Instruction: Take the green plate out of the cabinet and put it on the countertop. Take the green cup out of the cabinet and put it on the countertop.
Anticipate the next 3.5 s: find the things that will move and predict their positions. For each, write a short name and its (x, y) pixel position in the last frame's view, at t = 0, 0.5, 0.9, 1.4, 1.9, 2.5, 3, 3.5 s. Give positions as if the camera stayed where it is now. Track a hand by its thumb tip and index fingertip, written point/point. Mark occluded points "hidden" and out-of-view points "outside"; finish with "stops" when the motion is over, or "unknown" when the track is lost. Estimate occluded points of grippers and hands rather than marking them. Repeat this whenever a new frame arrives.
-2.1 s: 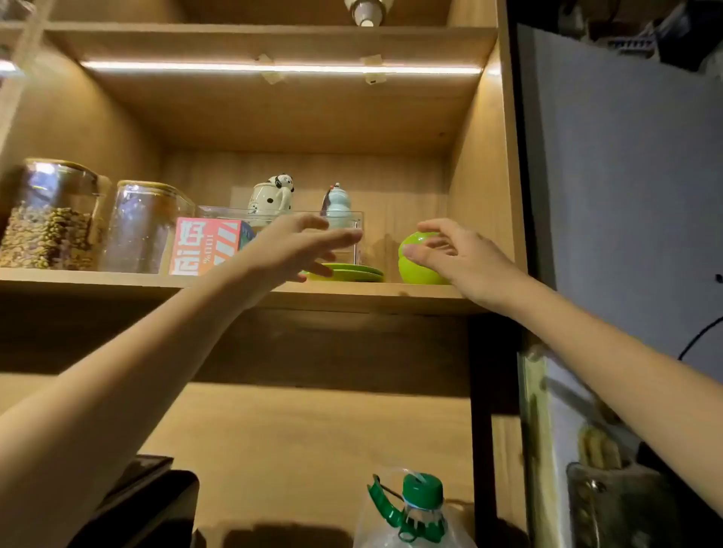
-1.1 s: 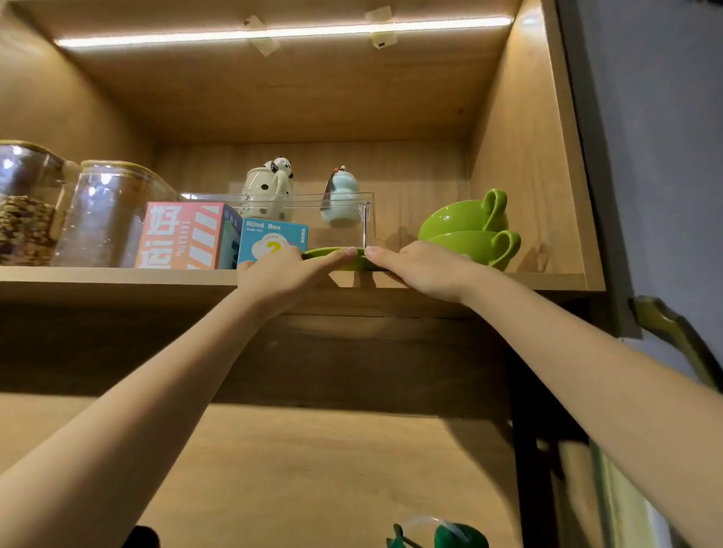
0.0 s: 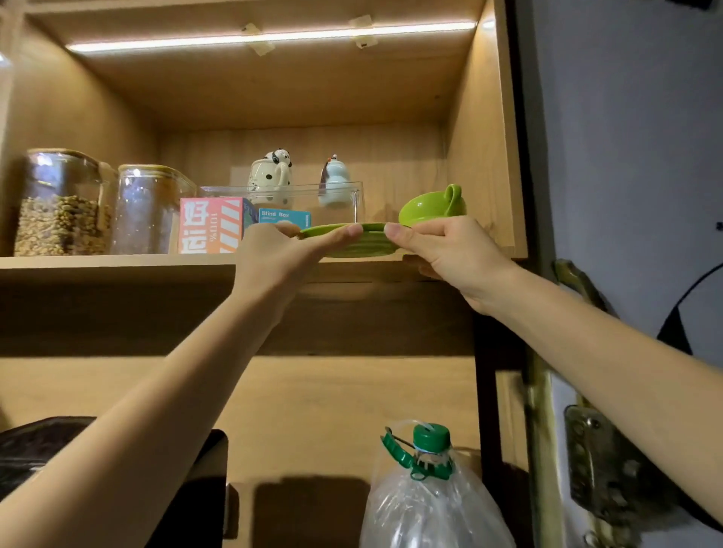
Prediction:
green saucer: (348, 233) (334, 510) outside outside outside outside outside outside
green saucer: (352, 249) outside outside outside outside outside outside outside
left hand: (369, 222)/(330, 243) outside/(316, 524) outside outside outside outside outside outside
right hand: (375, 220)/(395, 233) (379, 543)/(389, 463) outside outside outside outside outside outside

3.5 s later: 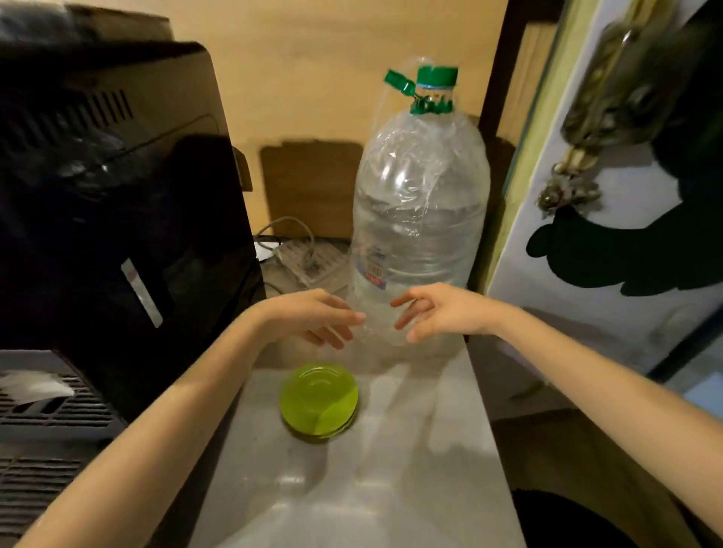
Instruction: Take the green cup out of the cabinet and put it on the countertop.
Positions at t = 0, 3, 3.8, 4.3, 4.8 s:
green cup: hidden outside outside (434, 176) (415, 332)
green cup: hidden outside outside (431, 214) (412, 365)
left hand: (369, 317)/(363, 322) outside outside (452, 229)/(395, 176) (428, 384)/(386, 328)
right hand: (406, 340)/(389, 306) outside outside (518, 173)/(486, 177) (469, 328)/(446, 329)

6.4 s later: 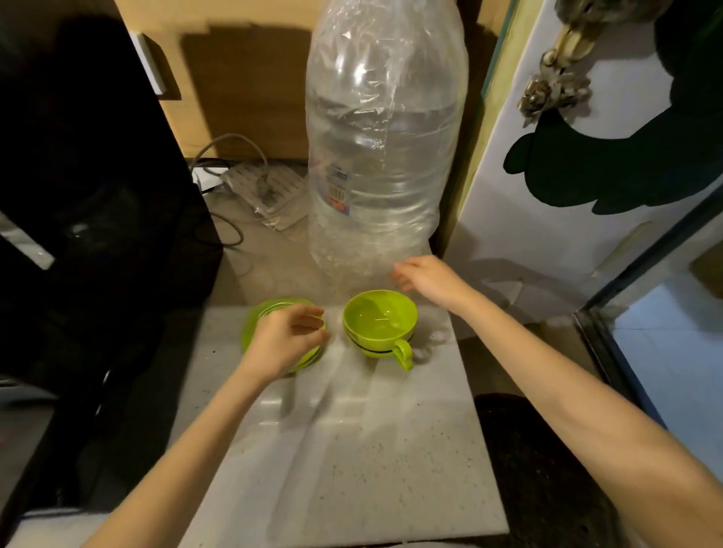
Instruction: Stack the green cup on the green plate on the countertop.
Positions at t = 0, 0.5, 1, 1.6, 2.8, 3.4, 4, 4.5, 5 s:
green saucer: (275, 322) (275, 322) (280, 324) (264, 331) (274, 433) (275, 427) stops
left hand: (327, 336)/(322, 316) (303, 368)/(247, 313) (300, 366)/(245, 320) (284, 379)/(231, 315) (272, 494)/(242, 403) (271, 492)/(242, 390) (336, 315)/(342, 314) (360, 324)/(363, 315) (356, 321)/(366, 314)
right hand: (394, 264)/(391, 281) (313, 297)/(308, 292) (313, 304)/(307, 304) (323, 294)/(305, 301) (328, 394)/(317, 397) (322, 393)/(315, 386) (403, 321)/(399, 301) (409, 312)/(407, 317) (408, 318)/(404, 317)

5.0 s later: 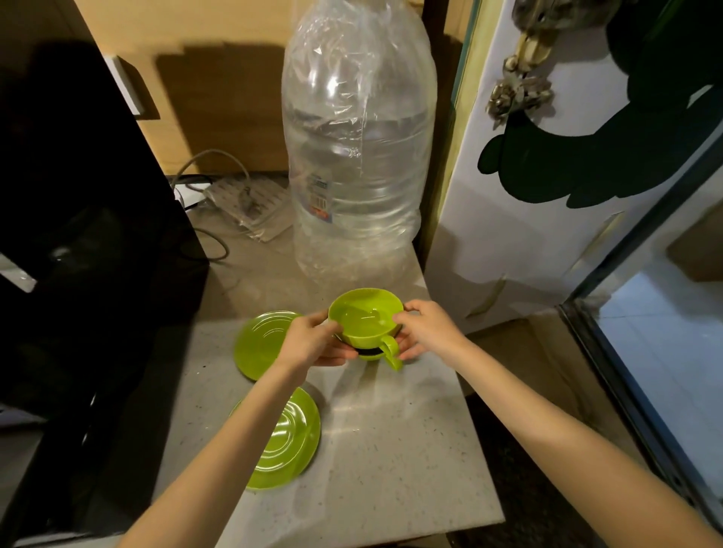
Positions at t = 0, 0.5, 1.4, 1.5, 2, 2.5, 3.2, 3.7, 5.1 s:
green cup: (366, 316) (293, 300) (271, 332) stops
green cup: (371, 354) (371, 354) (371, 354) (371, 354) (371, 354) (371, 354) (369, 326) (354, 320) (266, 425)
left hand: (343, 325)/(352, 317) (271, 319)/(256, 293) (254, 352)/(238, 329) (255, 351)/(237, 329) (253, 334)/(248, 325) (357, 347)/(355, 353) (359, 347)/(359, 337) (342, 340)/(342, 329) (254, 466)/(255, 444)
right hand: (394, 318)/(391, 318) (324, 304)/(321, 290) (302, 331)/(299, 326) (301, 331)/(300, 326) (318, 314)/(316, 312) (399, 311)/(391, 302) (396, 329)/(391, 326) (384, 323)/(379, 319) (303, 417)/(298, 418)

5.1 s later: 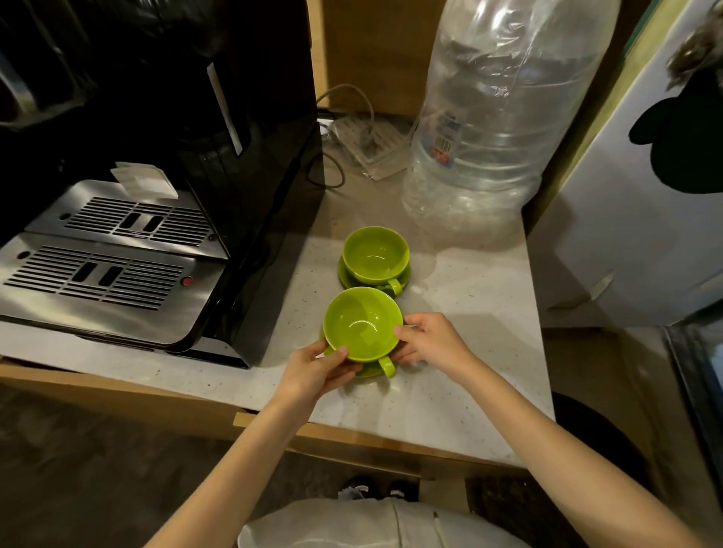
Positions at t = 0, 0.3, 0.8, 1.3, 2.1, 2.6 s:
green saucer: (361, 357) (361, 357) (361, 357) (361, 356) (373, 359) (443, 258)
green cup: (363, 324) (362, 324) (361, 326) (361, 326) (376, 323) (456, 208)
left hand: (349, 351)/(348, 339) (347, 350)/(340, 336) (314, 340)/(323, 344) (332, 347)/(328, 342) (342, 343)/(342, 335) (403, 230)/(410, 230)
right hand: (392, 329)/(386, 330) (390, 329)/(388, 324) (409, 316)/(403, 330) (398, 335)/(396, 330) (409, 340)/(417, 336) (500, 239)/(504, 241)

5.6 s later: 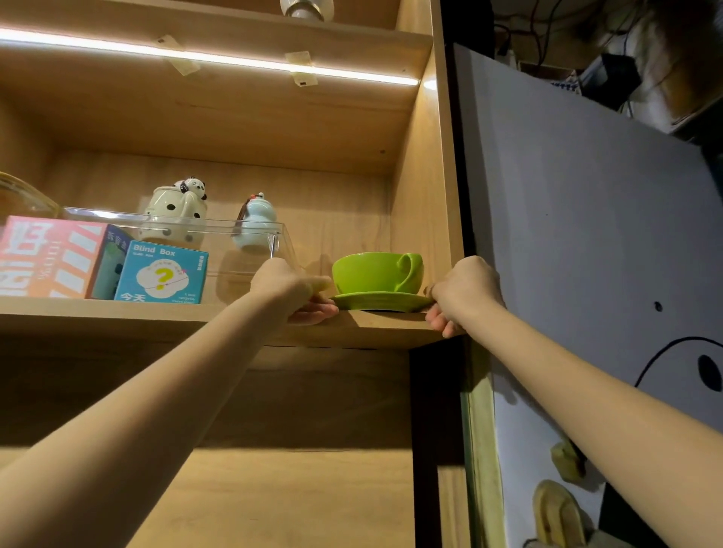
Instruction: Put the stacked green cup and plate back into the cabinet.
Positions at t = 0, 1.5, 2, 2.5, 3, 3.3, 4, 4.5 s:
green saucer: (381, 301) (377, 305) (363, 313) hidden hidden hidden hidden hidden
green cup: (376, 273) (370, 280) (361, 286) hidden hidden hidden hidden hidden
left hand: (322, 282)/(324, 301) (356, 345)/(347, 276) (286, 448)/(290, 396) unknown
right hand: (442, 288)/(433, 311) (401, 327)/(412, 293) (358, 432)/(358, 378) unknown

